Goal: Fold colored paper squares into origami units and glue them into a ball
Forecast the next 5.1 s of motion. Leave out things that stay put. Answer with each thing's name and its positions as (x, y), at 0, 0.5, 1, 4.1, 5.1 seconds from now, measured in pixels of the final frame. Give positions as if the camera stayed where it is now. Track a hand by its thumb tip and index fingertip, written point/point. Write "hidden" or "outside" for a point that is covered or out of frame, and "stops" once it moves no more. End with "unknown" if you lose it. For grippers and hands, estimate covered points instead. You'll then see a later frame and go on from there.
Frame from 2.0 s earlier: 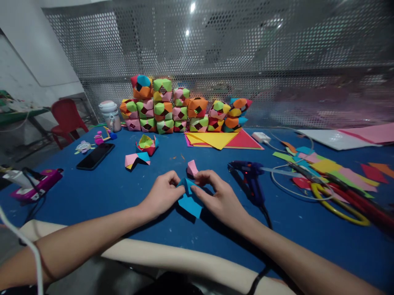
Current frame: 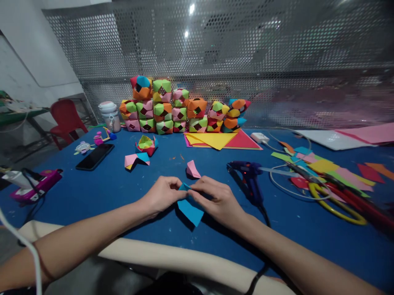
blue folded paper unit: (190, 206) (190, 209) (193, 202) (193, 176) (184, 188)
left hand: (189, 194)/(182, 196) (188, 195)/(186, 199) (191, 192)/(193, 195) unknown
right hand: (192, 192)/(187, 192) (192, 192)/(186, 191) (194, 186)/(190, 190) (194, 177)/(193, 170) (197, 187)/(188, 187)

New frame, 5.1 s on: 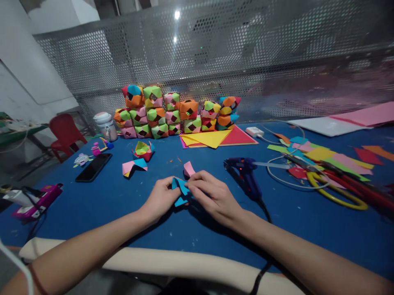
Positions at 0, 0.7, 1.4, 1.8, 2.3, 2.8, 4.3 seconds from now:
left hand: (188, 188)/(188, 189) (184, 188)/(189, 190) (185, 183)/(185, 191) (184, 180)/(184, 189) (187, 191)/(186, 188) (184, 186)/(187, 188) (180, 191)/(182, 191)
right hand: (192, 189)/(185, 190) (193, 183)/(192, 189) (189, 186)/(191, 190) (190, 186)/(191, 193) (189, 188)/(191, 192) (190, 188)/(193, 196) (188, 192)/(194, 202)

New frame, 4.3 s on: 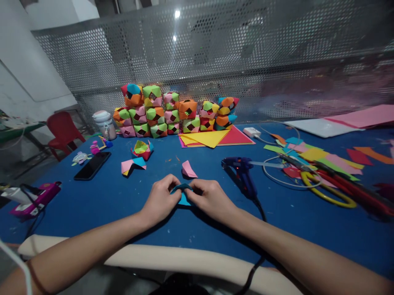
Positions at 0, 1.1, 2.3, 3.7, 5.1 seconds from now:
blue folded paper unit: (183, 194) (202, 165) hidden hidden hidden
pink folded paper unit: (189, 170) (187, 171) (185, 179) (185, 183) (186, 186)
left hand: (179, 190)/(181, 190) (188, 168)/(186, 165) (182, 172)/(175, 165) (182, 181)/(182, 178) (182, 182)/(184, 182)
right hand: (186, 190)/(191, 200) (207, 160)/(206, 167) (191, 172)/(186, 177) (189, 179)/(188, 182) (192, 176)/(191, 183)

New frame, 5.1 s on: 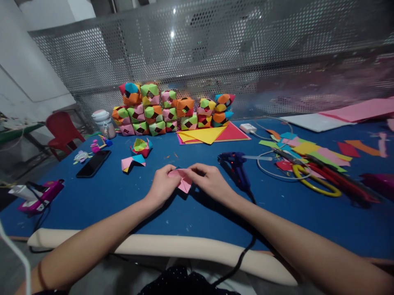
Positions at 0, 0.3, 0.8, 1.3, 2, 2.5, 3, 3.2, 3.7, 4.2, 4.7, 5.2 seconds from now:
blue folded paper unit: hidden (177, 183) (181, 181) (189, 185) (182, 180) (177, 177) (178, 185) (179, 188) (182, 185) (184, 181) (186, 178) (190, 182)
left hand: (180, 177)/(181, 177) (176, 176)/(176, 174) (183, 173)/(184, 174) (184, 173)/(188, 172) (186, 172)/(186, 171) (182, 168)/(181, 169) (183, 170)/(181, 175) (185, 174)/(184, 176) (177, 177)/(174, 177) (182, 177)/(181, 177) (181, 170)/(181, 169) (182, 175)/(183, 176)
right hand: (188, 170)/(188, 177) (186, 174)/(185, 179) (187, 173)/(186, 173) (187, 173)/(187, 178) (191, 169)/(186, 175) (186, 173)/(190, 180) (187, 172)/(187, 177) (189, 170)/(186, 174) (186, 172)/(187, 180) (188, 173)/(192, 182) (211, 165)/(206, 159) (238, 174)/(239, 168)

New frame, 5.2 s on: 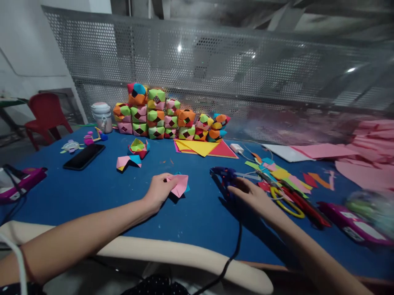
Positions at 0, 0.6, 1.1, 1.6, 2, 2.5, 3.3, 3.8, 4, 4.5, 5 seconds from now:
blue folded paper unit: (187, 188) (184, 190) (181, 183) hidden hidden hidden hidden (185, 189) (185, 189) (190, 192) (182, 181)
pink folded paper unit: (179, 185) (178, 187) (178, 189) (179, 191) (179, 190) (179, 191) (179, 190) (179, 189) (179, 186) (183, 190) (181, 194)
dark blue hot glue gun: (226, 178) (213, 184) (200, 192) (198, 195) (200, 194) (197, 195) (201, 195) (207, 192) (214, 180) stops
right hand: (230, 187)/(230, 182) (208, 193)/(211, 196) (199, 199)/(203, 204) (199, 201)/(201, 206) (201, 200)/(202, 205) (199, 201)/(202, 206) (202, 202)/(205, 208) (205, 199)/(209, 206) (209, 188)/(215, 200) (224, 206)/(227, 208) (184, 184)/(186, 188)

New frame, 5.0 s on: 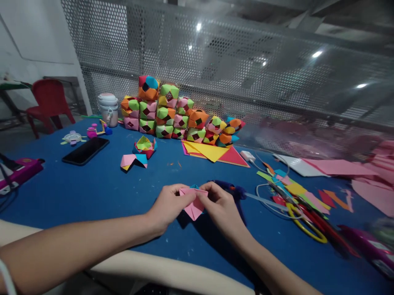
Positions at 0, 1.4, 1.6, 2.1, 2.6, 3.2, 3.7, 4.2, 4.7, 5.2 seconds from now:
blue folded paper unit: (195, 188) (197, 195) (197, 194) (197, 193) (189, 205) (193, 214) (192, 213) (195, 216) (199, 213) (196, 206)
pink folded paper unit: (193, 203) (196, 209) (195, 209) (193, 207) (195, 195) (193, 200) (192, 201) (191, 206) (192, 205) (189, 198)
left hand: (197, 194)/(198, 195) (196, 196)/(199, 198) (199, 196)/(199, 199) (194, 193)/(197, 196) (190, 187)/(188, 190) (196, 193)/(201, 199) (194, 193)/(198, 185) (198, 197)/(199, 191) (198, 193)/(198, 196) (193, 189)/(192, 192)
right hand: (198, 192)/(199, 197) (200, 197)/(203, 195) (201, 197)/(202, 196) (203, 194)/(201, 191) (203, 192)/(201, 186) (200, 195)/(197, 199) (199, 196)/(195, 196) (198, 198)/(193, 197) (199, 194)/(197, 200) (244, 212)/(248, 211)

